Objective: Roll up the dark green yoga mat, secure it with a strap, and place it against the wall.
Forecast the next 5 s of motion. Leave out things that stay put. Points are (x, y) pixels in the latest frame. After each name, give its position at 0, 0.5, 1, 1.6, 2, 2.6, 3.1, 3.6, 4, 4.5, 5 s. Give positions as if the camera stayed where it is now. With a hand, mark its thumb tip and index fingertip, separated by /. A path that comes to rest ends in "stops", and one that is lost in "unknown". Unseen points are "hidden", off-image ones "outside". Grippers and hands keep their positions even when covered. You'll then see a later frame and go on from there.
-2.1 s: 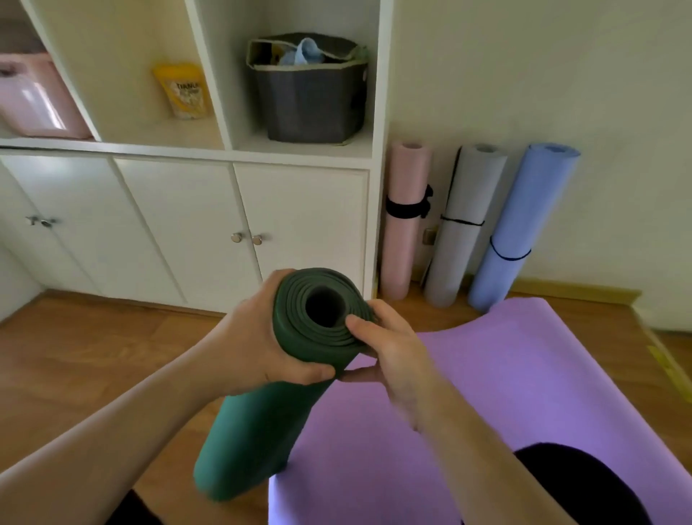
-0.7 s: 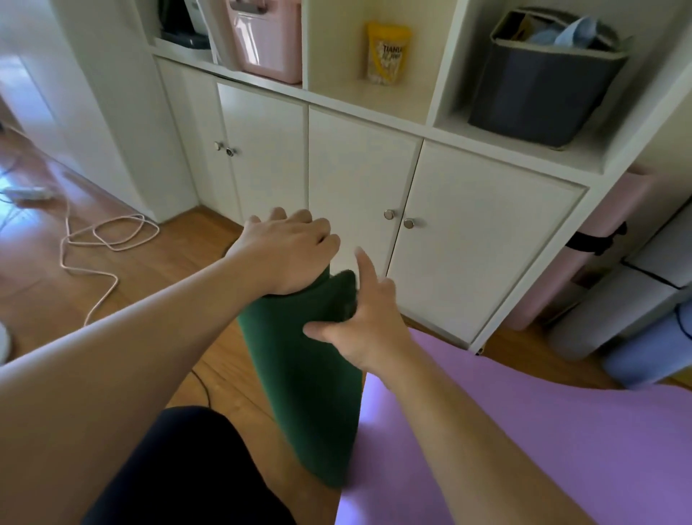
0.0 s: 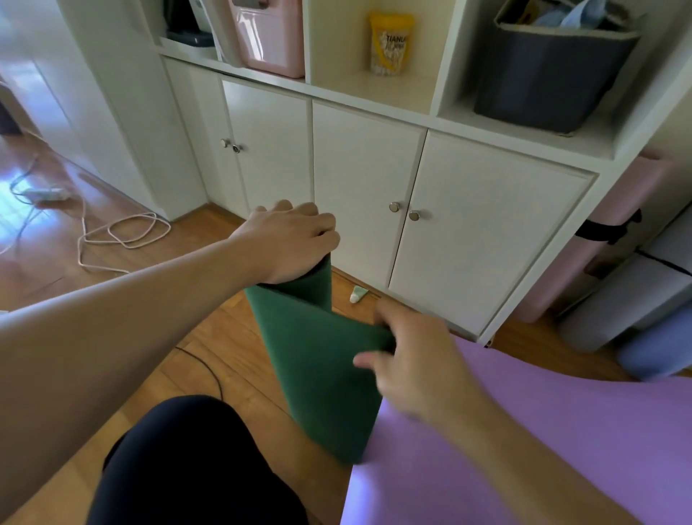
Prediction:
dark green yoga mat: (316, 363) (302, 336) (306, 328) (330, 346) (383, 371) outside outside outside outside (688, 418) (351, 328)
black elastic strap: hidden hidden hidden hidden hidden hidden outside outside outside outside (445, 252)
left hand: (321, 235)/(317, 246) (330, 239)/(315, 251) (345, 241)/(342, 223) (345, 314)/(374, 244) (421, 357)/(453, 287) outside outside outside outside outside (408, 287)/(393, 211)
right hand: (350, 359)/(370, 343) (335, 279)/(348, 261) (334, 290)/(327, 266) (324, 328)/(349, 261) (438, 355)/(444, 303) outside outside outside outside outside (401, 268)/(428, 210)

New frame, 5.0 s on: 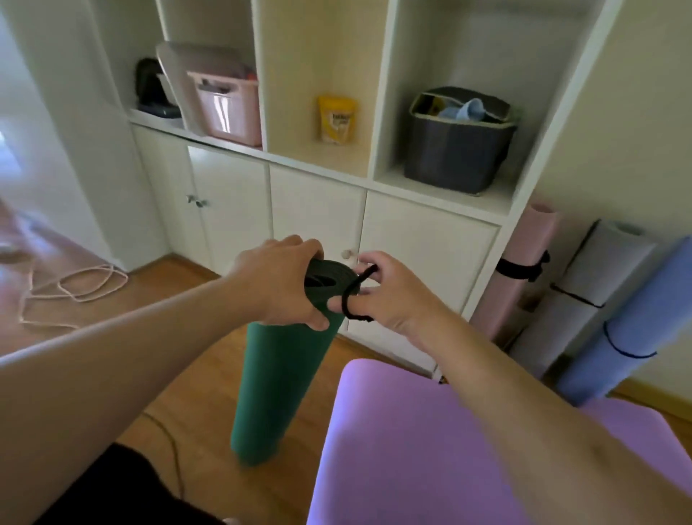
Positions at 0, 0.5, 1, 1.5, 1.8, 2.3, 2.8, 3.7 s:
dark green yoga mat: (287, 363) (247, 381) (238, 381) (240, 382) (232, 380) (241, 370) (244, 360) (264, 344)
black elastic strap: (356, 292) (261, 317) (244, 317) (215, 321) (205, 319) (239, 336) (241, 358) (261, 377)
left hand: (333, 323)/(322, 261) (266, 324)/(272, 283) (259, 301)/(268, 282) (196, 335)/(230, 291) (193, 311)/(217, 290) (206, 300)/(223, 297) (209, 341)/(220, 334) (218, 372)/(225, 376)
right hand: (324, 307)/(353, 259) (236, 353)/(257, 278) (226, 349)/(253, 250) (230, 347)/(264, 255) (220, 352)/(248, 259) (259, 259)/(243, 283) (279, 304)/(256, 310) (296, 342)/(288, 350)

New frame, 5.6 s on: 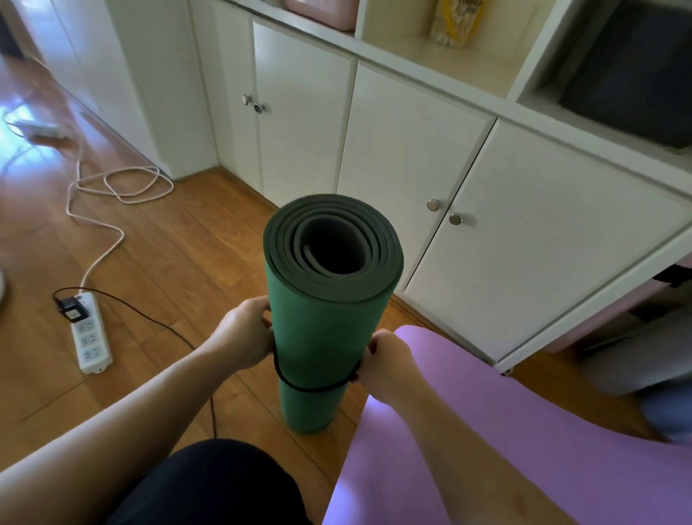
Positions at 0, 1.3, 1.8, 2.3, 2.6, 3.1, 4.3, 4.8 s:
dark green yoga mat: (322, 330) (334, 328) (333, 318) (324, 319) (328, 320) (323, 314) outside outside
left hand: (273, 334)/(282, 319) (295, 249)/(311, 255) (295, 202)/(304, 187) (271, 207)/(279, 236) (304, 206)/(309, 234) (326, 202)/(299, 216) outside outside
right hand: (370, 357)/(364, 370) (293, 255)/(321, 173) (310, 251)/(373, 175) (304, 257)/(338, 163) (313, 261)/(345, 162) (338, 294)/(369, 215) outside outside

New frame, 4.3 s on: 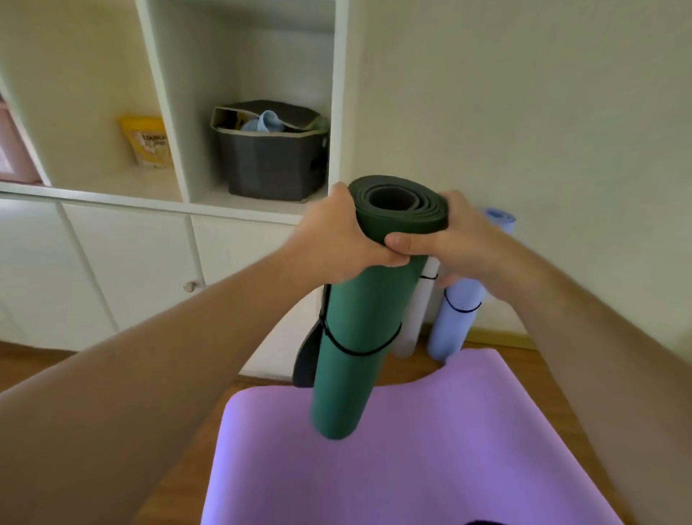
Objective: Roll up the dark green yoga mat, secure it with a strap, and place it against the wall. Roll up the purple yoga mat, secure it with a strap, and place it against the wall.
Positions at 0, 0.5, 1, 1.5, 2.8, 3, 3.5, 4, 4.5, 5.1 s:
dark green yoga mat: (365, 308) (397, 286) (379, 297) (377, 293) stops
purple yoga mat: (411, 465) (411, 465) (411, 465) (411, 465) (411, 465) (411, 465) (411, 465) (411, 488) (385, 465) (409, 416)
left hand: (422, 260)/(379, 205) (425, 247)/(390, 214) (400, 261)/(366, 243) (382, 266)/(367, 237) (353, 310)/(360, 303) (299, 389)/(308, 385) (226, 517)/outside (266, 479)/(270, 473) (311, 427)/(335, 399) (292, 382)/(314, 349)
right hand: (381, 244)/(410, 211) (411, 238)/(419, 218) (396, 260)/(398, 231) (380, 250)/(386, 230) (394, 308)/(394, 310) (355, 389)/(350, 392) outside/(250, 507) (276, 495)/(276, 476) (404, 420)/(351, 355) (491, 377)/(459, 357)

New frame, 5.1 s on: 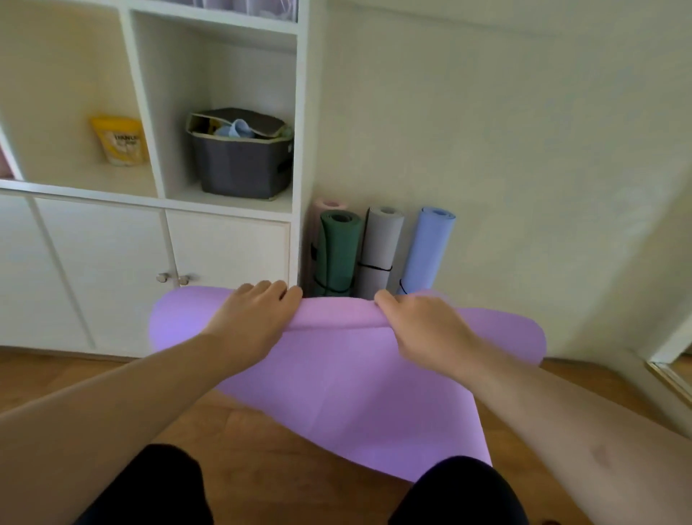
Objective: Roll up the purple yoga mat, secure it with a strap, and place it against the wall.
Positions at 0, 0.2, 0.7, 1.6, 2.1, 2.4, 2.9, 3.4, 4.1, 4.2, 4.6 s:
purple yoga mat: (362, 379) (365, 391) (365, 406) (377, 440) (391, 442) (389, 442) (404, 434) (370, 413) (382, 412) (385, 411) (377, 400)
left hand: (263, 338)/(281, 309) (248, 329)/(277, 320) (292, 365)/(288, 360) (331, 392)/(351, 367) (373, 398)/(391, 383) (380, 401)/(398, 388) (412, 397)/(430, 389) (374, 357)/(396, 358) (400, 371)/(380, 345) (398, 371)/(376, 350) (366, 349)/(348, 343)
right hand: (411, 322)/(388, 310) (411, 358)/(389, 341) (406, 374)/(419, 364) (392, 390)/(395, 374) (488, 467)/(507, 460) (456, 476)/(498, 477) (441, 458)/(451, 458) (392, 454)/(377, 442) (420, 366)/(425, 344) (416, 366)/(425, 346) (422, 354)/(430, 356)

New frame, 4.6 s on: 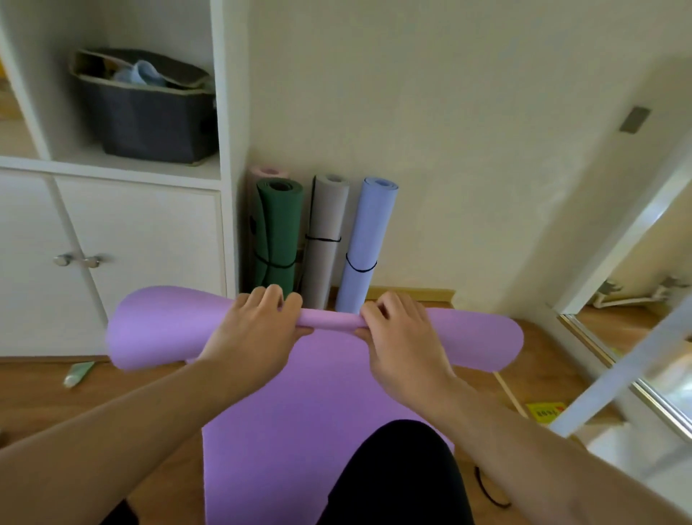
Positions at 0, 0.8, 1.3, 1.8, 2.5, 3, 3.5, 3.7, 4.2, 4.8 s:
purple yoga mat: (324, 373) (308, 384) (312, 389) (303, 389) (301, 403) (299, 397) stops
left hand: (305, 325)/(286, 320) (296, 352)/(277, 340) (300, 373)/(276, 358) (295, 380)/(268, 383) (295, 407)/(264, 414) (288, 389)/(269, 382) (288, 380)/(276, 380) (302, 401)/(275, 388) (299, 400)/(274, 403) (298, 384)/(281, 380)
right hand: (365, 325)/(373, 326) (341, 339)/(352, 335) (328, 372)/(350, 352) (320, 364)/(337, 358) (316, 406)/(329, 382) (311, 378)/(328, 379) (312, 369)/(325, 366) (311, 373)/(330, 370) (308, 395)/(320, 376) (314, 393)/(325, 365)

